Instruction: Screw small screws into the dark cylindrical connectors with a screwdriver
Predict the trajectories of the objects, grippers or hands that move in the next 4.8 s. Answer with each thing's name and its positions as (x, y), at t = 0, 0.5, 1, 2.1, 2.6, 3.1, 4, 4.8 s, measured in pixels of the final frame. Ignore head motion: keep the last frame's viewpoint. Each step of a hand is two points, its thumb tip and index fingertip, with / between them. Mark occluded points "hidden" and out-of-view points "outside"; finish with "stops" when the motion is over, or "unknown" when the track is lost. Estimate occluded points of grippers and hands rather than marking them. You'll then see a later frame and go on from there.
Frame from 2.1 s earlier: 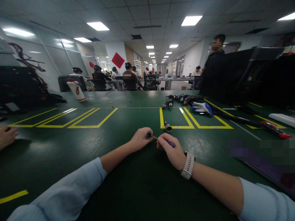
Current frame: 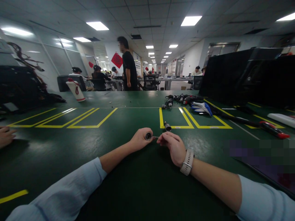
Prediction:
right hand: (163, 133)/(159, 140) (163, 134)/(160, 139) (160, 136)/(157, 143) (161, 135)/(157, 139) (161, 135)/(157, 140) (159, 137)/(154, 144) (161, 134)/(159, 142) (162, 134)/(160, 143)

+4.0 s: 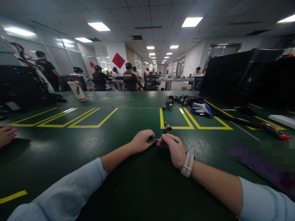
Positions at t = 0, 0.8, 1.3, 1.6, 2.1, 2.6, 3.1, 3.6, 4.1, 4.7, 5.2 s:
dark cylindrical connector: (150, 139) (151, 140) (151, 140) (150, 140) (150, 144) (155, 149) (158, 154) (150, 148) (148, 152) (151, 154) (153, 157)
purple-handled screwdriver: (162, 141) (163, 141) (164, 140) (168, 139) (170, 134) (169, 135) (169, 135) (169, 135) (170, 145) (174, 155) (174, 151)
left hand: (155, 141)/(153, 141) (156, 143)/(154, 143) (157, 144)/(154, 143) (159, 145)/(154, 142) (166, 162)/(161, 163) (168, 178)/(164, 175) (172, 190)/(168, 183) (172, 186)/(166, 172) (151, 157)/(154, 152) (155, 160)/(157, 152) (155, 164)/(160, 152)
right hand: (162, 134)/(159, 142) (162, 135)/(160, 143) (164, 134)/(163, 141) (169, 132)/(170, 138) (173, 128)/(174, 133) (172, 128)/(173, 133) (171, 128)/(172, 133) (166, 128)/(165, 134) (163, 134)/(163, 150) (161, 155)/(169, 167) (161, 147)/(169, 159)

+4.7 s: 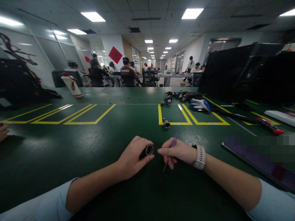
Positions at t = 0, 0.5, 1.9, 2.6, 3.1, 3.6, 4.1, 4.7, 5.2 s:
dark cylindrical connector: (148, 150) (150, 153) (146, 146) (145, 147) (145, 146) (145, 147) (145, 146) (146, 144) (147, 147)
purple-handled screwdriver: (171, 150) (171, 146) (166, 157) (170, 151) (170, 150) (169, 152) (169, 151) (168, 150) (165, 158)
left hand: (152, 156)/(154, 148) (152, 160)/(157, 147) (147, 148)/(150, 140) (148, 148)/(150, 140) (149, 148)/(150, 140) (149, 148)/(150, 140) (149, 148)/(150, 140) (148, 146)/(149, 137) (149, 147)/(150, 140)
right hand: (158, 151)/(166, 162) (158, 143)/(166, 154) (153, 154)/(152, 157) (155, 146)/(162, 163) (155, 146)/(164, 159) (154, 147)/(163, 161) (154, 147)/(162, 161) (155, 150)/(156, 150) (155, 154)/(151, 154)

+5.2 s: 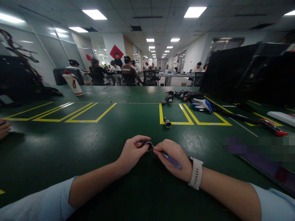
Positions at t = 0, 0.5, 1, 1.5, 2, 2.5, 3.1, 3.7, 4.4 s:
purple-handled screwdriver: (167, 157) (167, 162) (168, 160) (169, 152) (168, 154) (169, 151) (169, 151) (167, 154) (163, 167)
small dark screw: (161, 180) (161, 180) (161, 180) (161, 180) (155, 175) (155, 168) (157, 167) (148, 175) hidden
right hand: (157, 153)/(153, 153) (157, 155)/(153, 156) (156, 155)/(155, 158) (161, 163)/(165, 163) (157, 159)/(162, 162) (157, 154)/(162, 158) (158, 154)/(161, 163) (155, 155)/(157, 166) (151, 168)/(153, 180)

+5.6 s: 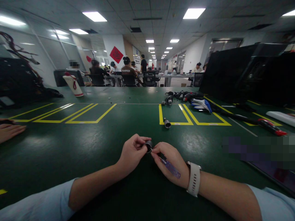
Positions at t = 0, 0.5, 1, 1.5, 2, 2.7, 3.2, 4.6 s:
dark cylindrical connector: (148, 146) (149, 146) (149, 145) (149, 146) (132, 123) (140, 113) (153, 134) (154, 135)
purple-handled screwdriver: (165, 162) (166, 162) (166, 160) (166, 161) (170, 131) (169, 128) (167, 129) (171, 133)
left hand: (147, 147)/(145, 145) (148, 147)/(145, 145) (148, 146)/(144, 145) (148, 146)/(144, 146) (137, 125)/(134, 117) (141, 115)/(140, 111) (160, 138)/(157, 135) (156, 137)/(156, 139)
right hand: (155, 156)/(152, 157) (155, 155)/(152, 157) (156, 154)/(153, 156) (156, 154)/(153, 156) (160, 128)/(161, 131) (160, 127)/(161, 129) (169, 120)/(165, 128) (165, 132)/(160, 135)

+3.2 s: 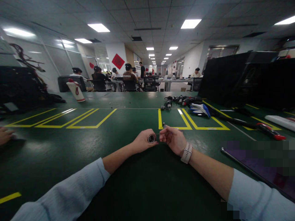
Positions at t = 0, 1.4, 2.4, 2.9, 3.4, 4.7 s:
purple-handled screwdriver: (164, 134) (168, 139) (165, 138) stops
left hand: (158, 143)/(155, 140) (154, 142)/(154, 144) (152, 141)/(152, 142) (154, 138)/(151, 139) stops
right hand: (166, 126)/(162, 133) (162, 138)/(157, 141) (160, 136)/(155, 139) (159, 134)/(155, 135) stops

